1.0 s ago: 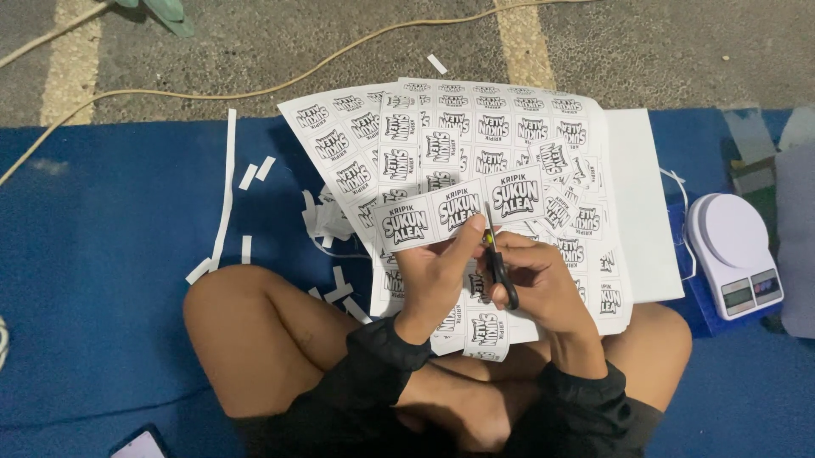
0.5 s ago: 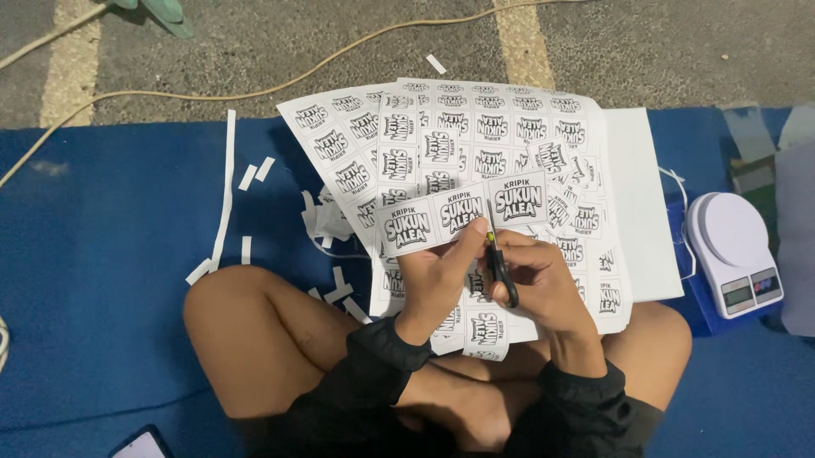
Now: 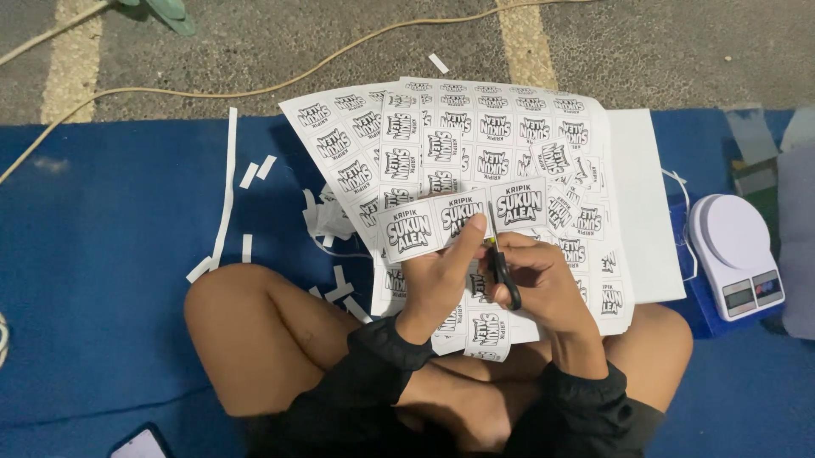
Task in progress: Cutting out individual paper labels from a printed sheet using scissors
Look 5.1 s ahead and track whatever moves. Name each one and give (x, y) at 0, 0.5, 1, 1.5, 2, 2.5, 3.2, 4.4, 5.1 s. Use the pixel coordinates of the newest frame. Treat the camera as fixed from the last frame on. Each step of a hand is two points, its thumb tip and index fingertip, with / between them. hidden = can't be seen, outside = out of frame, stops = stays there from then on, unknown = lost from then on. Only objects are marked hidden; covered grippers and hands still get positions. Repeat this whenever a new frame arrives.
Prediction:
black-handled scissors: (497, 258) (496, 259) (500, 260) (502, 259) (502, 258) (494, 257) (536, 238) (490, 254) (492, 254)
strip of printed paper labels: (436, 225) (436, 230) (439, 232) (445, 234) (446, 236) (401, 228) (466, 200) (476, 193) (480, 196)
single printed paper label: (518, 204) (518, 212) (523, 212) (526, 212) (526, 217) (555, 211) stops
left hand: (483, 218)/(465, 196) (483, 222)/(468, 193) (482, 223)/(467, 186) (487, 224)/(473, 188) (486, 225)/(473, 190) (435, 215)/(421, 190) (459, 213)/(463, 224) (473, 210)/(461, 215) (477, 213)/(465, 216)
right hand: (490, 296)/(477, 262) (489, 295)/(481, 257) (490, 296)/(480, 264) (492, 291)/(482, 264) (489, 285)/(481, 261) (496, 293)/(477, 267) (534, 264)/(507, 222) (489, 294)/(472, 255) (488, 293)/(473, 255)

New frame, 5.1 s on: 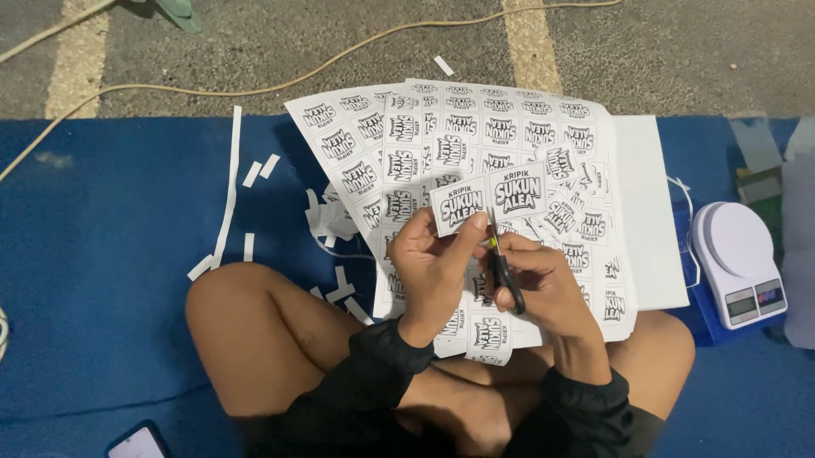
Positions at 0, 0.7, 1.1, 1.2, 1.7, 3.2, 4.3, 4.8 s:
strip of printed paper labels: (486, 200) (479, 200) (487, 208) (486, 209) (488, 217) (490, 225) (492, 231) (448, 199)
left hand: (483, 217)/(470, 219) (472, 213)/(465, 208) (484, 221)/(477, 216) (484, 223)/(477, 215) (484, 223)/(481, 220) (481, 224)/(477, 199) (489, 227)/(482, 195) (453, 205)/(434, 195)

